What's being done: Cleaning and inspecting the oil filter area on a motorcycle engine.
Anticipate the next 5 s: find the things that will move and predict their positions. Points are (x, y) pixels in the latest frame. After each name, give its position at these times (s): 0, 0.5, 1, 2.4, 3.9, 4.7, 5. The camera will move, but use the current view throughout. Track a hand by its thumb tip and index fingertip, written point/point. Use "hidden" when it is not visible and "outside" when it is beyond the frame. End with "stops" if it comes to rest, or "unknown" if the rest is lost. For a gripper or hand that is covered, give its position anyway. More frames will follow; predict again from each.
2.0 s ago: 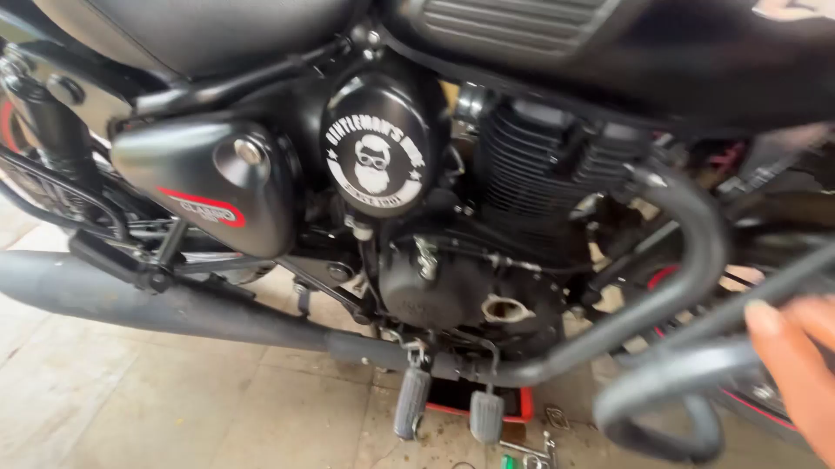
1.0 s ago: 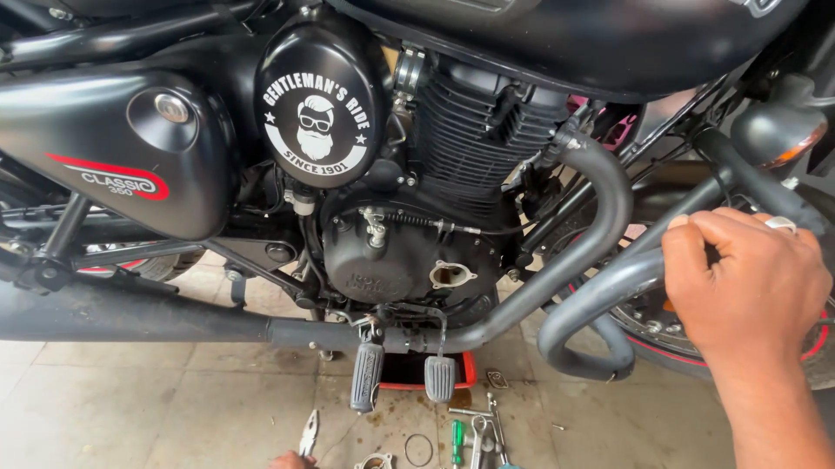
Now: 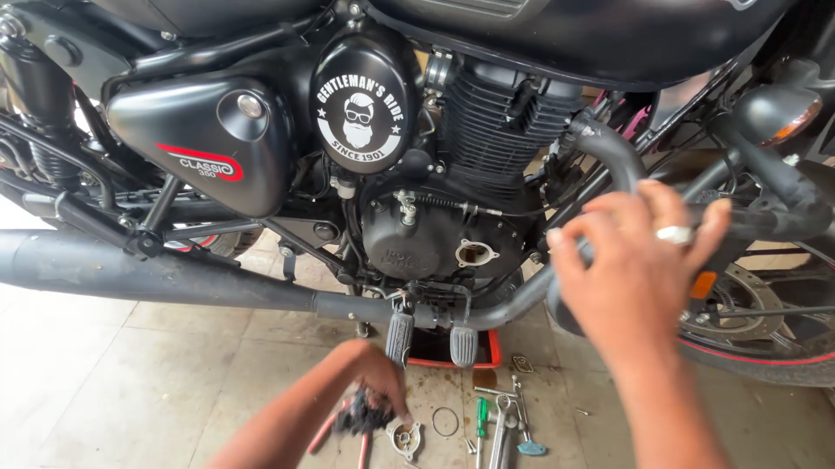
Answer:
dark blue cleaning rag: (365, 416) (469, 316) (443, 313) (467, 258) (441, 300) (458, 273) (441, 298)
left hand: (411, 419)/(383, 407) (456, 273)/(483, 293) (444, 314)/(453, 311) (446, 391)/(428, 363) (444, 393)/(427, 365) (444, 392)/(425, 367) (443, 396)/(433, 364)
right hand: (569, 224)/(586, 240) (476, 306)/(482, 283) (463, 320)/(461, 305) (457, 264)/(469, 253) (449, 268)/(457, 261) (456, 269)/(463, 268) (449, 294)/(440, 295)

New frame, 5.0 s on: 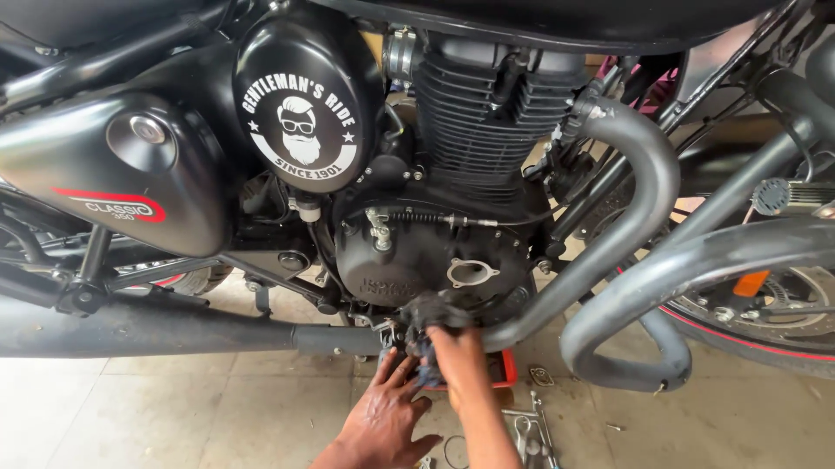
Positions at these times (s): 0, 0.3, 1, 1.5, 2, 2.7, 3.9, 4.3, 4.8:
dark blue cleaning rag: (431, 326) (471, 287) (467, 308) (469, 317) (454, 324) (462, 318) (483, 282) (463, 271) (463, 277)
left hand: (438, 445)/(426, 403) (436, 442)/(419, 404) (432, 443)/(416, 410) (433, 441)/(417, 410) (430, 437)/(414, 408) (432, 437)/(418, 406) (432, 438)/(417, 407) (429, 419)/(424, 401) (436, 439)/(419, 406)
right hand: (440, 320)/(430, 321) (460, 295)/(482, 289) (491, 285)/(481, 284) (492, 299)/(485, 293) (466, 315)/(459, 310) (453, 327)/(457, 325) (469, 286)/(479, 282) (449, 283)/(462, 274) (453, 288)/(467, 279)

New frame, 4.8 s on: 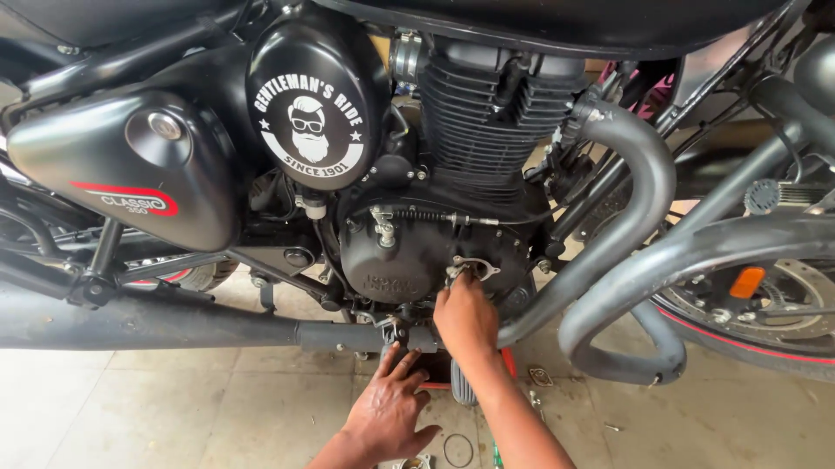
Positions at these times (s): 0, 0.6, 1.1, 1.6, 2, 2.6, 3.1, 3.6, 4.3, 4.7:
dark blue cleaning rag: (459, 275) (473, 274) (466, 266) (460, 282) (502, 307) (487, 261) (503, 255) (499, 299) (485, 286) (476, 229)
left hand: (435, 433)/(418, 402) (430, 420)/(412, 391) (421, 401)/(414, 390) (428, 415)/(418, 394) (432, 421)/(412, 394) stops
right hand: (449, 285)/(463, 276) (463, 266)/(481, 267) (447, 275)/(469, 265) (471, 270)/(463, 270) (500, 289)/(501, 288) (483, 268)/(486, 242) (495, 279)/(492, 251) (490, 294)/(497, 295) (498, 280)/(513, 266) (475, 239)/(477, 219)

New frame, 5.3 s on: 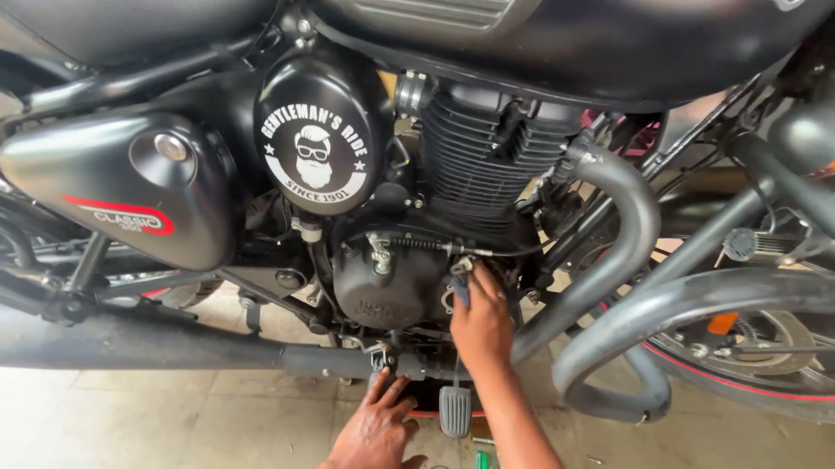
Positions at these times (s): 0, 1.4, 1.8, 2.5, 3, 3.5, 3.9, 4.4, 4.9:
dark blue cleaning rag: (462, 279) (371, 307) (397, 333) (359, 333) (453, 337) (442, 314) (407, 385) (434, 334) (469, 346)
right hand: (474, 287)/(483, 270) (362, 366)/(363, 310) (409, 363)/(398, 330) (376, 354)/(376, 330) (451, 337)/(472, 326) (440, 308)/(441, 308) (430, 363)/(414, 368) (438, 316)/(443, 318) (459, 330)/(457, 334)

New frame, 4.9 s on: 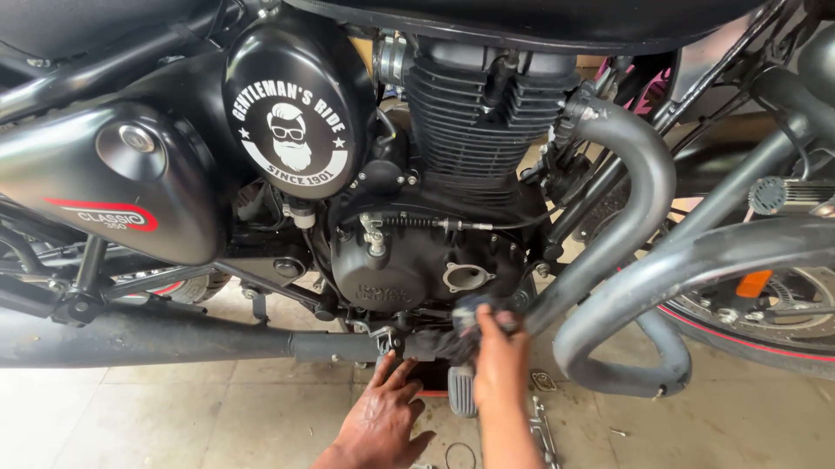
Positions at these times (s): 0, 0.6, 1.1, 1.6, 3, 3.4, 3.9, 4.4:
dark blue cleaning rag: (475, 326) (448, 338) (433, 331) (429, 329) (405, 334) (509, 330) (481, 313) (482, 314)
right hand: (463, 310)/(462, 314) (470, 318)/(465, 320) (455, 311)/(445, 314) (445, 322)/(438, 317) (414, 314)/(414, 314) (492, 323)/(489, 320) (464, 317)/(460, 314) (467, 325)/(469, 329)

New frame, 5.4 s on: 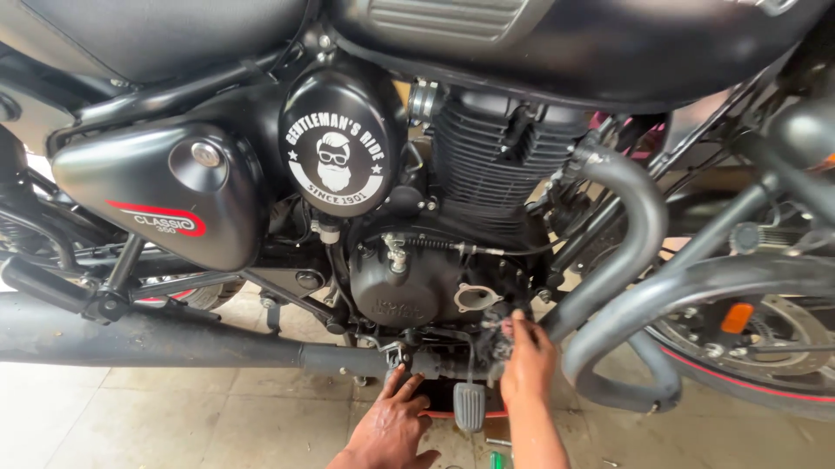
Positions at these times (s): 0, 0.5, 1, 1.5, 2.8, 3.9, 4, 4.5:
dark blue cleaning rag: (494, 339) (442, 333) (511, 300) (529, 336) (476, 406) outside outside (402, 453)
left hand: (434, 459)/(418, 430) (439, 459)/(423, 432) (438, 458)/(421, 433) (440, 454)/(424, 427) (436, 340)/(482, 355) outside outside (390, 413)/(433, 413)
right hand: (518, 315)/(509, 324) (460, 318)/(459, 322) (503, 300)/(509, 296) (514, 319)/(520, 317) (469, 456)/(480, 389) outside outside outside/(413, 453)

